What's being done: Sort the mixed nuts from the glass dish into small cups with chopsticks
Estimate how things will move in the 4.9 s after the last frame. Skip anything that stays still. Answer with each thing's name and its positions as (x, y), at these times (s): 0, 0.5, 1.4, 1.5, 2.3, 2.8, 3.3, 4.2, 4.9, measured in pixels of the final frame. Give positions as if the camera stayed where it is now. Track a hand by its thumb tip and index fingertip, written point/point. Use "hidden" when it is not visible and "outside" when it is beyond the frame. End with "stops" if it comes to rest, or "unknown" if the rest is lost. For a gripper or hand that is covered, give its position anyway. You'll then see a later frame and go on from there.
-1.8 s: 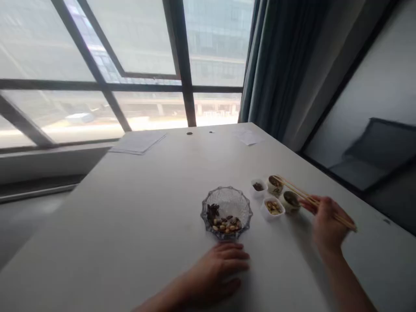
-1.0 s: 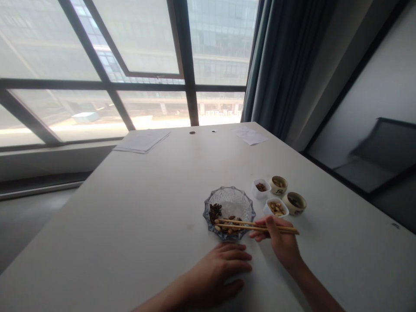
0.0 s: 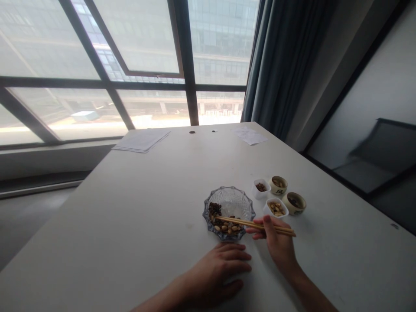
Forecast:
pair of wooden chopsticks: (256, 225) (254, 223) (303, 210) (303, 212) (257, 228) (266, 227) (257, 227) (257, 224) (330, 224)
right hand: (262, 216)/(253, 223) (262, 215)/(254, 221) (311, 201)/(299, 205) (311, 203)/(299, 206) (260, 219)/(251, 228) (270, 217)/(261, 226) (261, 218)/(251, 225) (260, 216)/(253, 222) (342, 212)/(322, 214)

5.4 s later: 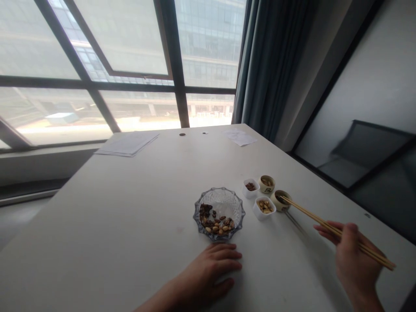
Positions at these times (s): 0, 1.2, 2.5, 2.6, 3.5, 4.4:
pair of wooden chopsticks: (337, 231) (251, 226) (345, 239) (340, 241) (286, 214) (254, 223)
right hand: (343, 219)/(329, 226) (250, 219)/(245, 225) (352, 229)/(337, 231) (340, 229)/(326, 229) (288, 201)/(278, 206) (255, 214)/(249, 222)

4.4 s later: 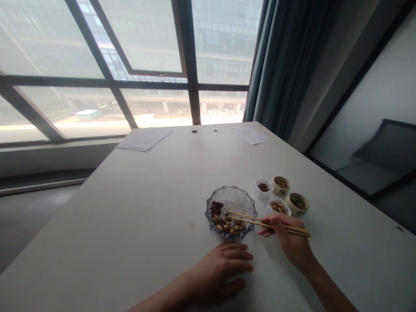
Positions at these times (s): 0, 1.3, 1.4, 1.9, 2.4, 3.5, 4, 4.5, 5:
pair of wooden chopsticks: (268, 224) (272, 228) (271, 228) (269, 226) (273, 227) (273, 230) (270, 228) (262, 228) (257, 224)

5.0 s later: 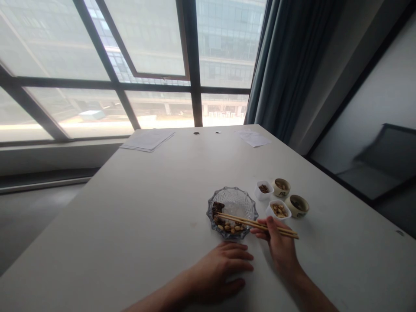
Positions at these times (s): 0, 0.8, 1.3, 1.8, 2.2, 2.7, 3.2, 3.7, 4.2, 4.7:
pair of wooden chopsticks: (257, 224) (368, 246) (331, 237) (278, 220) (308, 210) (290, 205) (279, 213) stops
right hand: (266, 216)/(258, 221) (382, 236)/(365, 240) (343, 228)/(325, 230) (272, 210)/(269, 225) (311, 196)/(297, 203) (284, 192)/(279, 203) (271, 203)/(269, 213) (274, 200)/(271, 211) stops

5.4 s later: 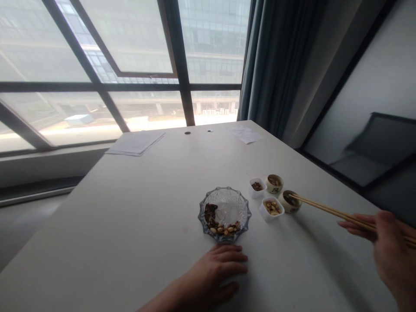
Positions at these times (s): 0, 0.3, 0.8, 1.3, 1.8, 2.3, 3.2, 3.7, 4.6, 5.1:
pair of wooden chopsticks: (327, 218) (357, 220) (267, 218) (260, 218) (265, 218) (264, 216) (262, 211) (267, 218) (257, 218) (255, 219)

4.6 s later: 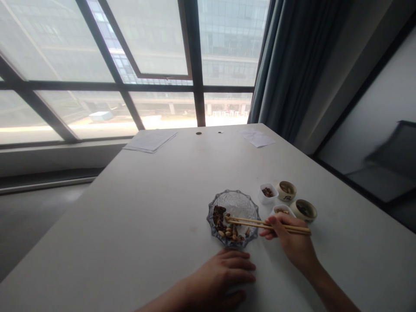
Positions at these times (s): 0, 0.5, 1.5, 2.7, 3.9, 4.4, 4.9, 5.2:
pair of wooden chopsticks: (268, 225) (267, 226) (287, 224) (295, 230) (278, 220) (262, 232) (265, 217) (261, 225)
right hand: (267, 215)/(265, 227) (266, 216)/(263, 227) (289, 212)/(281, 222) (294, 214)/(286, 226) (264, 201)/(270, 224) (250, 226)/(257, 244) (257, 210)/(267, 231) (254, 215)/(265, 237)

